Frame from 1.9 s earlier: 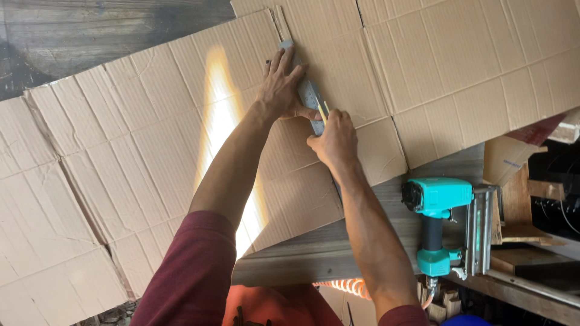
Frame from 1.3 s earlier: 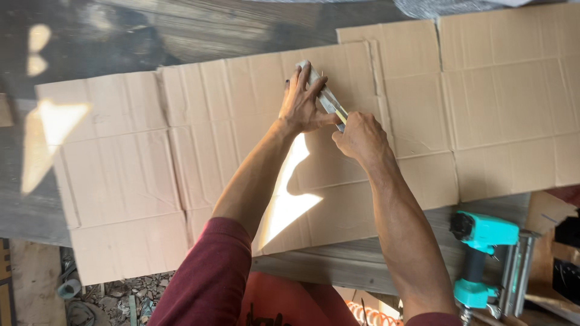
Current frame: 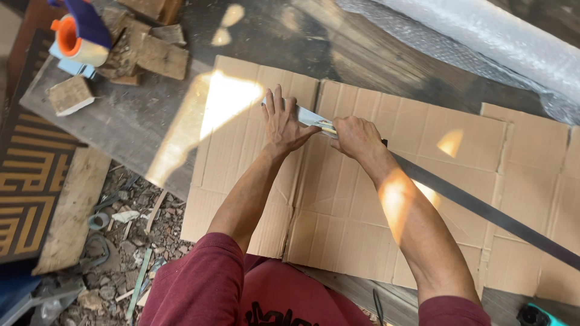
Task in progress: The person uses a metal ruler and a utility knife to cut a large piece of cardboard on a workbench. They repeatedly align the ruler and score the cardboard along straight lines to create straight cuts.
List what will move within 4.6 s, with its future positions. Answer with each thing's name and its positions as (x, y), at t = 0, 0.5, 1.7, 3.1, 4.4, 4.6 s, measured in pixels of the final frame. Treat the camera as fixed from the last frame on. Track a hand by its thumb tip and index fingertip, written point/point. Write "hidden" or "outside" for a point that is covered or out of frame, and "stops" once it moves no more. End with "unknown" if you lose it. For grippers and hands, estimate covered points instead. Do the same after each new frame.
long metal ruler: (435, 184) (383, 142) (337, 113) (337, 114) (400, 136) (407, 137)
yellow and black utility knife: (332, 130) (286, 122) (235, 79) (236, 81) (495, 161) (516, 168)
left hand: (323, 128)/(295, 104) (250, 109)/(239, 100) (232, 100)/(215, 88) (231, 99)/(213, 88) (441, 159)/(448, 144) (466, 164)/(473, 150)
right hand: (331, 140)/(341, 132) (279, 128)/(290, 120) (241, 94)/(245, 87) (244, 93)/(245, 88) (488, 162)/(498, 152) (510, 170)/(521, 158)

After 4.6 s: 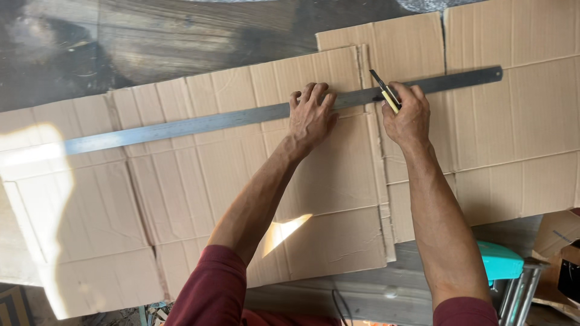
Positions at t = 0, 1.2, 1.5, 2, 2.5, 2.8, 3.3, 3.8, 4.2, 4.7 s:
long metal ruler: (254, 115) (266, 106) (266, 106) (264, 107) (261, 108) (255, 107) (253, 108) (185, 127) (142, 132) (119, 133)
yellow and black utility knife: (390, 99) (391, 77) (390, 77) (389, 79) (387, 78) (388, 78) (255, 101) (89, 139) (52, 149) (47, 153)
left hand: (335, 117)/(332, 99) (343, 101)/(342, 84) (343, 100)/(342, 85) (343, 99)/(343, 85) (343, 98)/(341, 86) (344, 102)/(343, 87) (196, 128)/(168, 118) (58, 161)/(28, 163) (50, 164)/(26, 161) (43, 164)/(20, 159)
right hand: (386, 104)/(391, 84) (384, 90)/(385, 73) (383, 91)/(385, 74) (383, 92)/(384, 76) (383, 93)/(384, 78) (385, 93)/(384, 68) (248, 108)/(258, 110) (88, 146)/(79, 136) (57, 159)/(41, 142) (45, 157)/(36, 146)

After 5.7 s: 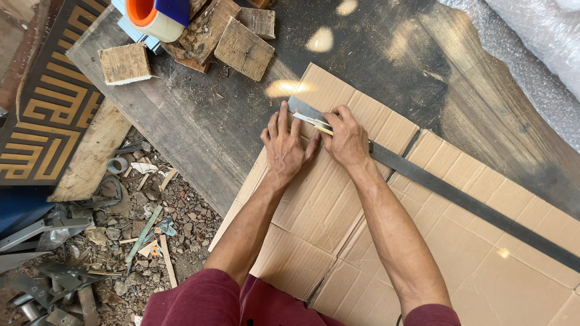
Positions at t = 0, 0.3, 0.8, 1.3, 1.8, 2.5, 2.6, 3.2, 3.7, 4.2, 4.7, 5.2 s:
long metal ruler: (435, 184) (438, 186) (437, 187) (443, 191) (452, 196) (486, 214) (485, 214) (499, 223) (496, 222) (499, 224) (499, 224) (503, 227)
yellow and black utility knife: (324, 128) (335, 109) (333, 118) (339, 120) (371, 134) (396, 148) (398, 149) (428, 170) (441, 178) (442, 180) (437, 177) (452, 183)
left hand: (318, 135)/(299, 113) (317, 137)/(305, 113) (323, 137)/(306, 113) (328, 132)/(307, 115) (336, 130)/(313, 120) (365, 152)/(352, 145) (377, 167)/(367, 149) (397, 175)/(373, 150) (398, 176)/(375, 156) (420, 200)/(411, 173) (427, 206)/(408, 173) (442, 213)/(414, 176)
right hand: (321, 129)/(322, 117) (332, 114)/(330, 104) (322, 111)/(317, 109) (331, 115)/(327, 114) (363, 131)/(357, 131) (391, 148)/(383, 143) (390, 148)/(382, 145) (420, 169)/(412, 162) (434, 176)/(425, 172) (433, 179)/(427, 172) (428, 175)/(421, 168) (443, 180)/(436, 179)

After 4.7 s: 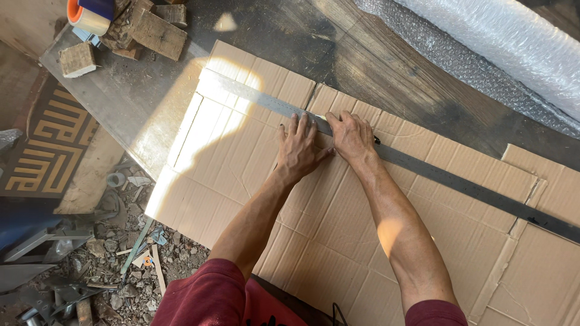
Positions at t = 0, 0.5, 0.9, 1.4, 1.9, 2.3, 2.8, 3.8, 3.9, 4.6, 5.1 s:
long metal ruler: (401, 159) (404, 161) (415, 167) (412, 163) (413, 163) (407, 160) (404, 159) (416, 165) stops
yellow and black utility knife: (344, 127) (359, 131) (381, 144) (387, 145) (406, 152) (421, 158) (427, 160) (457, 174) (463, 176) (493, 193) (490, 193)
left hand: (332, 151)/(314, 124) (343, 154)/(317, 125) (347, 140)/(317, 123) (348, 140)/(336, 138) (361, 145)/(344, 140) (361, 145)/(356, 147) (393, 183)/(373, 145) (423, 206)/(397, 152) (421, 213)/(402, 154) (431, 204)/(434, 165) (450, 224)/(442, 171)
right hand: (333, 124)/(329, 121) (349, 128)/(346, 130) (371, 141)/(366, 140) (376, 142)/(373, 142) (397, 148)/(389, 147) (408, 155)/(404, 155) (414, 156)/(407, 158) (446, 173)/(439, 173) (452, 173)/(442, 171) (481, 186)/(472, 184) (480, 189)/(470, 185)

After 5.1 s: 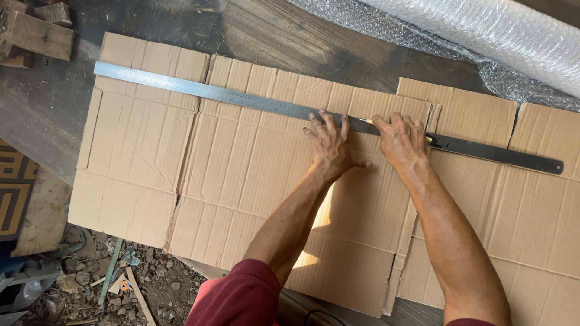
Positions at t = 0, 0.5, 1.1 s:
yellow and black utility knife: (395, 130) (424, 135) (441, 141)
left hand: (364, 167)/(345, 119) (379, 177)/(357, 119) (389, 191)/(381, 130)
right hand: (385, 129)/(378, 127) (411, 133)/(402, 131) (429, 139)/(416, 135)

